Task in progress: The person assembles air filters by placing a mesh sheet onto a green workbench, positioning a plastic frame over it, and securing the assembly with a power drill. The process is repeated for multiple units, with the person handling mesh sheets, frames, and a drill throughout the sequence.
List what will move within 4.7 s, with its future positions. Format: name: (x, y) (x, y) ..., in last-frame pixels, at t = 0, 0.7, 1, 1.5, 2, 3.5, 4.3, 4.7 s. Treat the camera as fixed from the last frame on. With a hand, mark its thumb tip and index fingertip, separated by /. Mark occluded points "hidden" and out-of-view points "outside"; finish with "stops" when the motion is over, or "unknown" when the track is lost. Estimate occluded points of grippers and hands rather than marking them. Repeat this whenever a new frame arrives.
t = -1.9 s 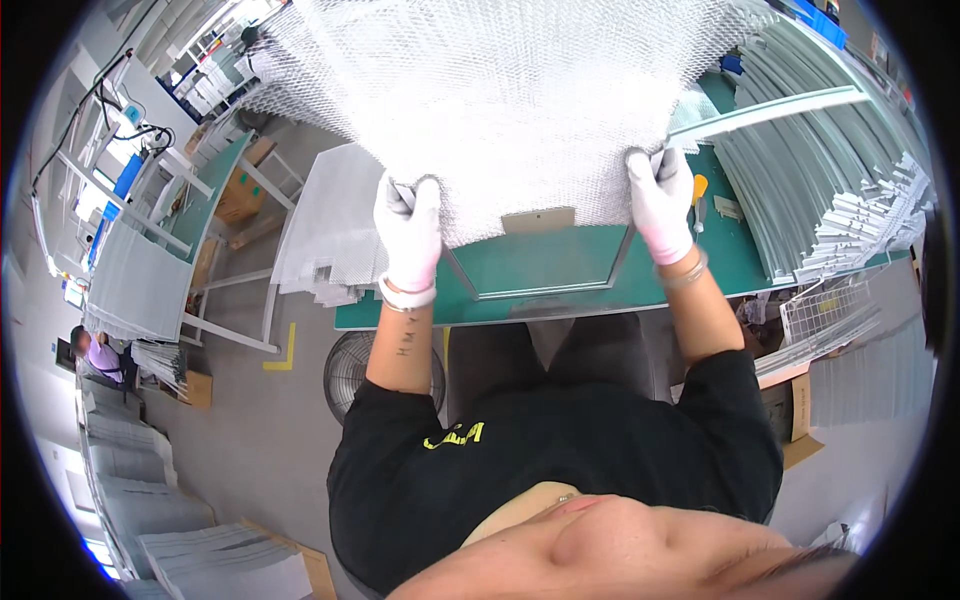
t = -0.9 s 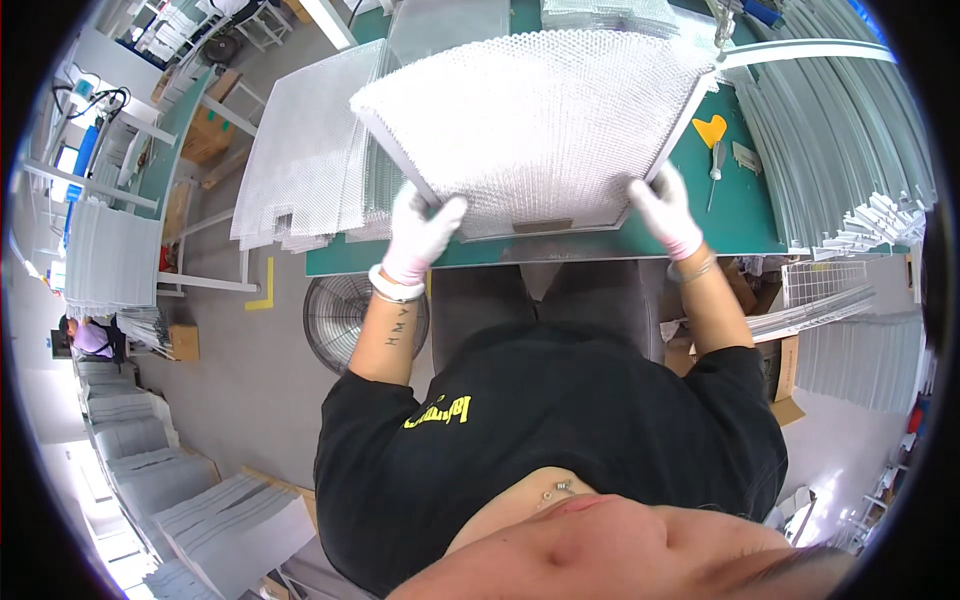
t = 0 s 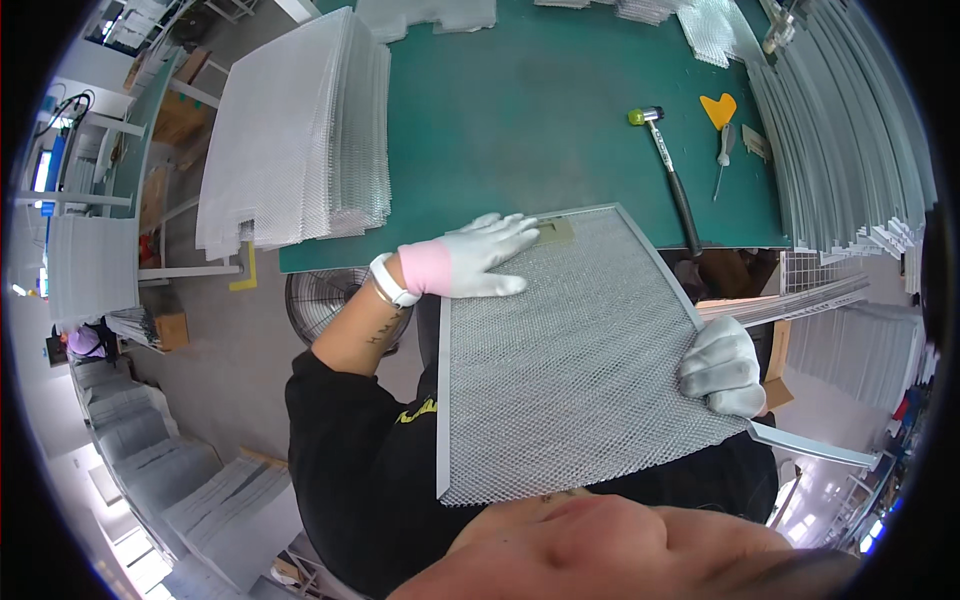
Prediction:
metal-framed mesh filter: (567, 352) (580, 238) (572, 339) (580, 295) (563, 132) (534, 102) (532, 119) (536, 127)
yellow plastic scraper: (718, 109) (718, 109) (718, 109) (718, 109) (715, 110) (622, 211) (579, 208) (696, 162)
left hand: (523, 289)/(530, 230) (431, 298)/(414, 263) (483, 346)/(510, 307) (434, 361)/(451, 327) (361, 100)/(345, 75) (365, 65)/(345, 45) (377, 91)/(360, 62) (369, 118)/(348, 85)
right hand: (697, 408)/(706, 399) (776, 250)/(740, 235) (729, 381)/(730, 360) (719, 340)/(728, 289) (709, 103)/(725, 98) (634, 217)/(629, 202) (594, 213)/(586, 201) (701, 158)/(701, 141)

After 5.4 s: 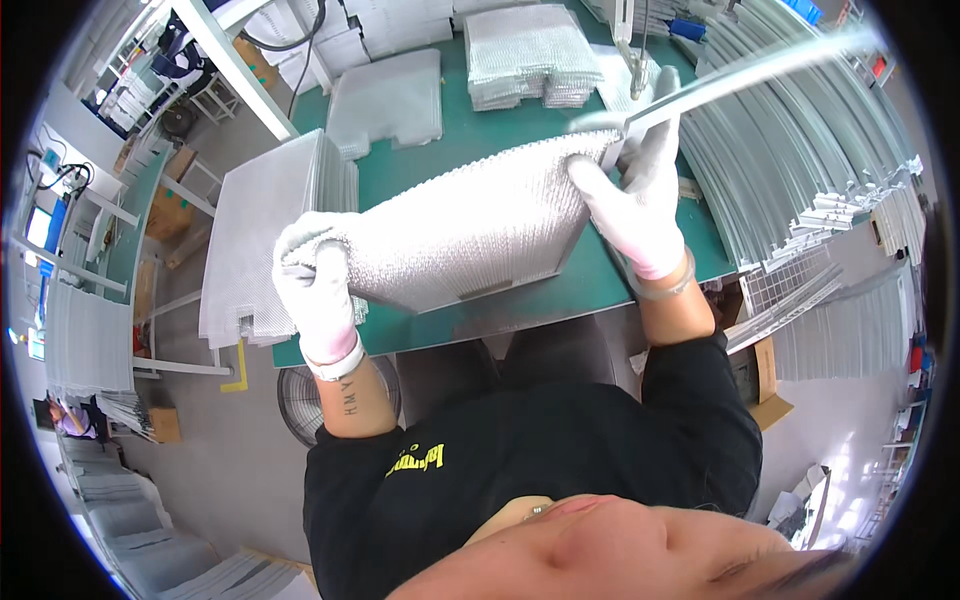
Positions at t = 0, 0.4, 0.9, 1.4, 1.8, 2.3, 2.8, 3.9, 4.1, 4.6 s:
metal-framed mesh filter: (473, 225) (467, 245) (468, 258) (453, 290) (424, 284) (425, 263) (419, 267) (418, 301) (443, 289) (476, 228)
mallet with green tip and black handle: (618, 262) (618, 262) (618, 262) (618, 262) (618, 262) (618, 262) (618, 262) (618, 262) (618, 262) (620, 235)
left hand: (335, 244)/(333, 226) (346, 256)/(344, 239) (355, 262)/(348, 244) (385, 280)/(354, 259) (379, 252)/(270, 256) (338, 236)/(303, 224) (323, 233)/(298, 221) (372, 265)/(326, 263) (352, 263)/(315, 261) (614, 219)/(632, 206)
right hand: (571, 168)/(654, 71) (608, 180)/(587, 88) (624, 223)/(573, 186) (543, 255)/(496, 245) (507, 229)/(427, 225) (499, 210)/(413, 201) (468, 201)/(402, 191) (431, 268)/(365, 252) (608, 196)/(603, 146) (622, 248)/(623, 223)

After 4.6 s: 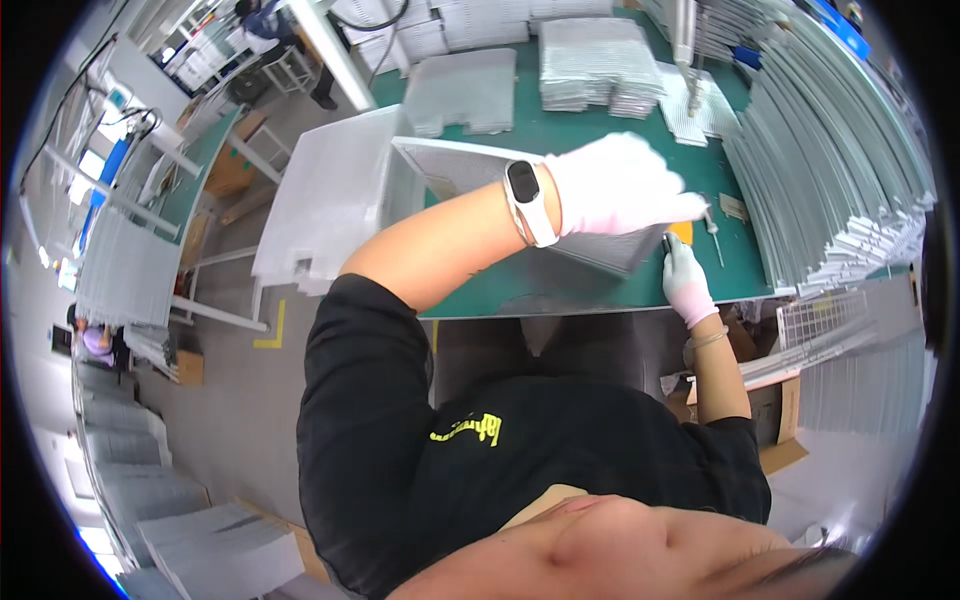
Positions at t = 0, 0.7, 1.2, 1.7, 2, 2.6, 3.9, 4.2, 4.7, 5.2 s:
metal-framed mesh filter: (540, 202) (542, 190) (542, 195) (540, 187) (536, 184) (538, 184) (533, 264) (532, 279) (605, 322) (609, 318)
mallet with green tip and black handle: (667, 243) (759, 202) (683, 253) (670, 249) stops
power drill with screw feeder: (693, 37) (693, 37) (693, 37) (696, 76) (690, 92) (681, 100) (677, 95) (679, 107) (669, 151) (653, 161)
left hand: (662, 210)/(678, 202) (673, 202)/(670, 140) (676, 221)/(676, 169) (675, 209)/(661, 189) (676, 193)/(668, 187) (673, 205)/(672, 197) (545, 370)/(528, 363) (501, 352)/(505, 334) (599, 298)/(594, 281) (607, 299)/(611, 272)
right hand: (668, 258)/(671, 235) (781, 277)/(778, 213) (686, 277)/(683, 238) outside outside (709, 3)/outside outside outside (719, 63)/(692, 49) (683, 143)/(641, 107)

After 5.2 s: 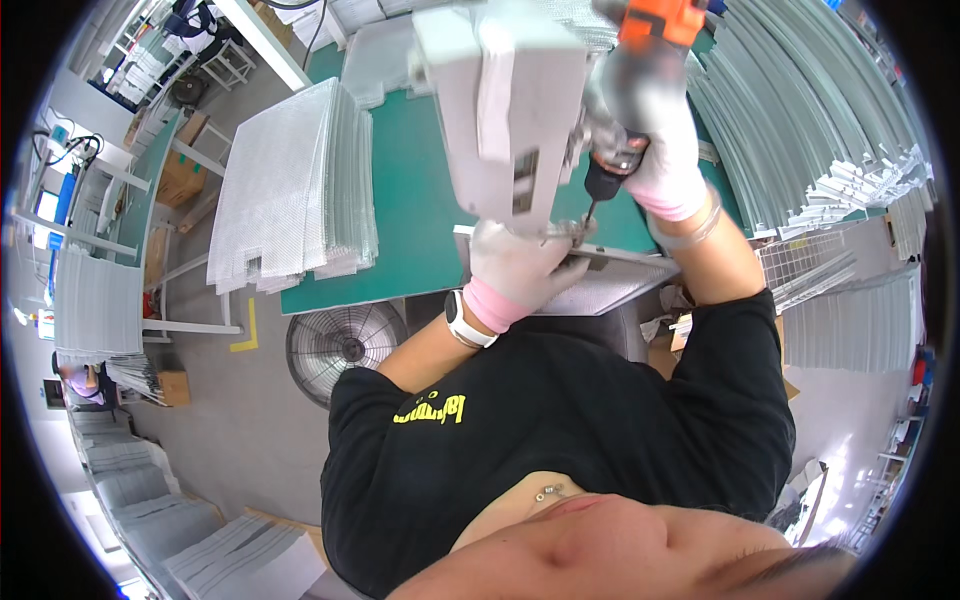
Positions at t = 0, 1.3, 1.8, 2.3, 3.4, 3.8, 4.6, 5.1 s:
metal-framed mesh filter: (582, 279) (554, 276) (804, 105) hidden hidden hidden hidden hidden
power drill with screw feeder: (615, 105) hidden hidden outside stops
notched silver mesh sheet: (273, 183) (273, 183) (273, 183) (269, 177) (466, 164) (495, 196) stops
left hand: (578, 258)/(579, 228) (568, 233)/(543, 206) (288, 223)/(242, 192) (292, 240)/(251, 227) (508, 291)/(458, 254) (491, 227)/(465, 191) (478, 223)/(451, 185) unknown

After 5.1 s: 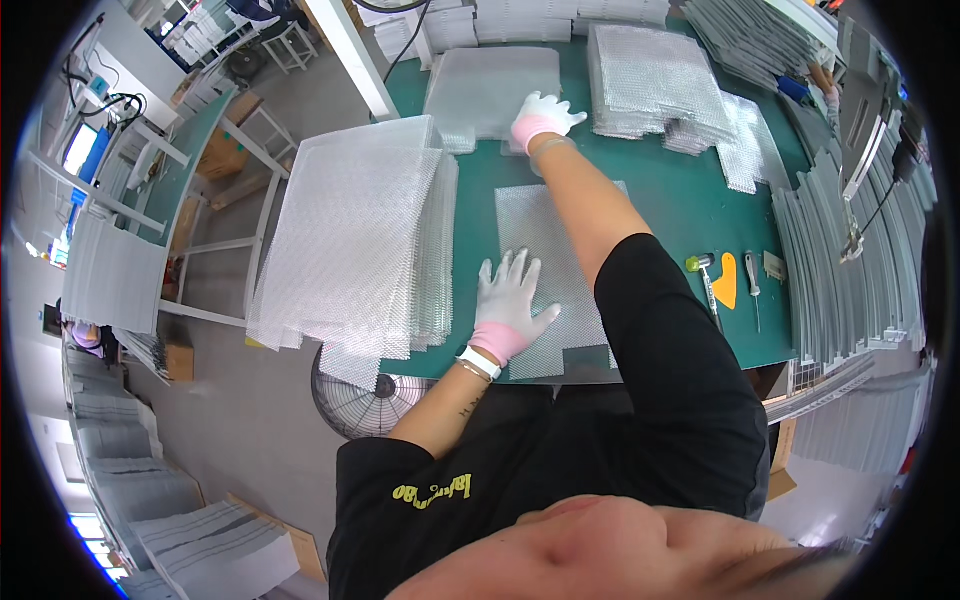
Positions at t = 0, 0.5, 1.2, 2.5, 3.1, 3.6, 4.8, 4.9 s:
fine gray notched mesh sheet: (494, 93) (522, 60) (573, 266) (570, 275) stops
shiny notched mesh sheet: (654, 75) (654, 75) (654, 75) (663, 91) (668, 70) (671, 69) (573, 274) (570, 276)
right hand: (529, 126)/(541, 95) (569, 31)/outside (640, 323)/(653, 282) (711, 118)/(719, 111) (718, 58)/(721, 37) (730, 66)/(725, 53) (635, 333)/(641, 309) (632, 334)/(639, 311)

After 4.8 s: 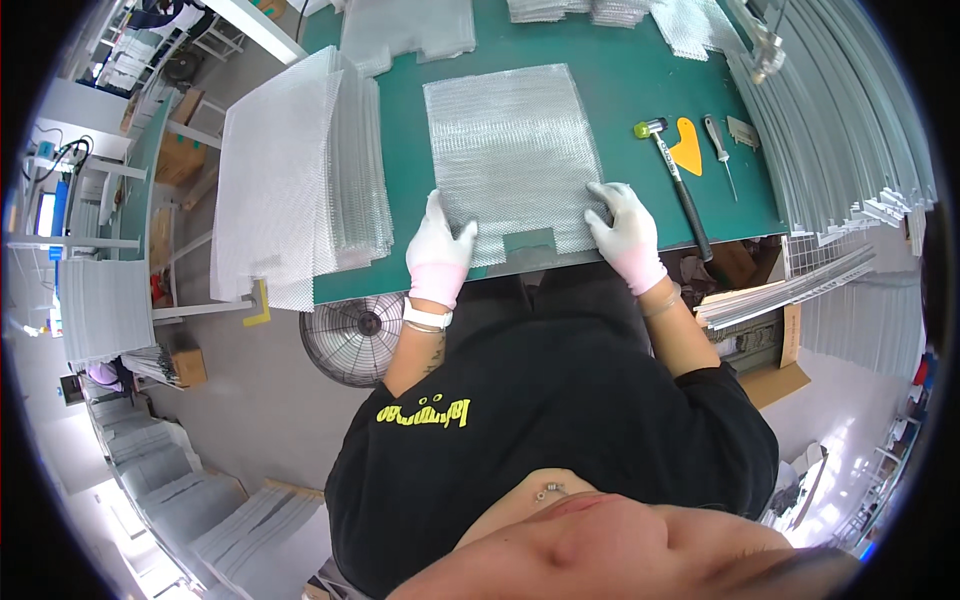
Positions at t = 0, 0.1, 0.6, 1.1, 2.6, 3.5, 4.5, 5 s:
fine gray notched mesh sheet: (408, 27) (408, 27) (408, 27) (398, 15) (406, 9) (413, 4) (426, 63) (558, 141)
left hand: (473, 223)/(433, 192) (473, 225)/(433, 195) (473, 228)/(461, 187) (479, 231)/(467, 192) (479, 226)/(466, 189) (482, 225)/(469, 188) (512, 203)/(508, 175) (572, 290)/(580, 267)
right hand: (591, 212)/(593, 186) (590, 214)/(592, 188) (552, 137)/(549, 123) (442, 34)/(455, 20) (478, 5)/outside (460, 10)/(481, 4) (559, 4)/outside (664, 142)/(669, 109)

